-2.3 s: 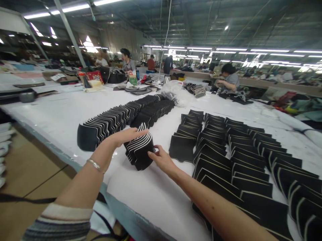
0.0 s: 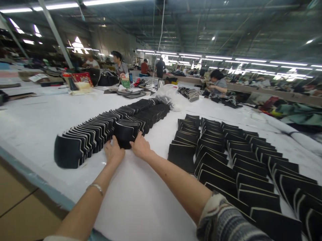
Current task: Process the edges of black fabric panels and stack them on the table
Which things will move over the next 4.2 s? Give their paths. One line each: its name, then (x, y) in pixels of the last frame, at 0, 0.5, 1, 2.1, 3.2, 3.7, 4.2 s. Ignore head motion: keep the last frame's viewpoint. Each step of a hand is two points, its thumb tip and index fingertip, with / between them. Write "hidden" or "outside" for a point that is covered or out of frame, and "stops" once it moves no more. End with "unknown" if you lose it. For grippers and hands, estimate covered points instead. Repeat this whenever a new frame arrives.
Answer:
black fabric panel: (181, 157) (181, 157) (179, 164) outside outside outside outside
pair of overlapping black fabric panels: (185, 143) (183, 145) (182, 146) (177, 218) stops
left hand: (123, 148)/(113, 136) (128, 151)/(120, 139) (171, 172)/(160, 154) (168, 221)/(162, 215) outside outside outside
right hand: (130, 142)/(140, 131) (164, 140)/(163, 135) (185, 150)/(186, 146) (178, 219)/(177, 205) outside unknown

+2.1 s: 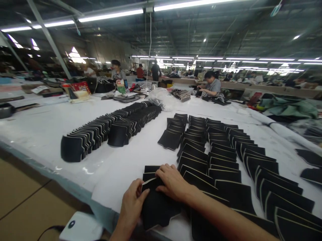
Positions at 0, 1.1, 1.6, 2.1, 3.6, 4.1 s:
black fabric panel: (158, 205) outside outside outside outside outside
left hand: (149, 190)/(146, 188) (153, 230)/(155, 235) outside (147, 226)/(153, 236) outside outside
right hand: (156, 189)/(157, 180) (160, 239)/(155, 236) unknown

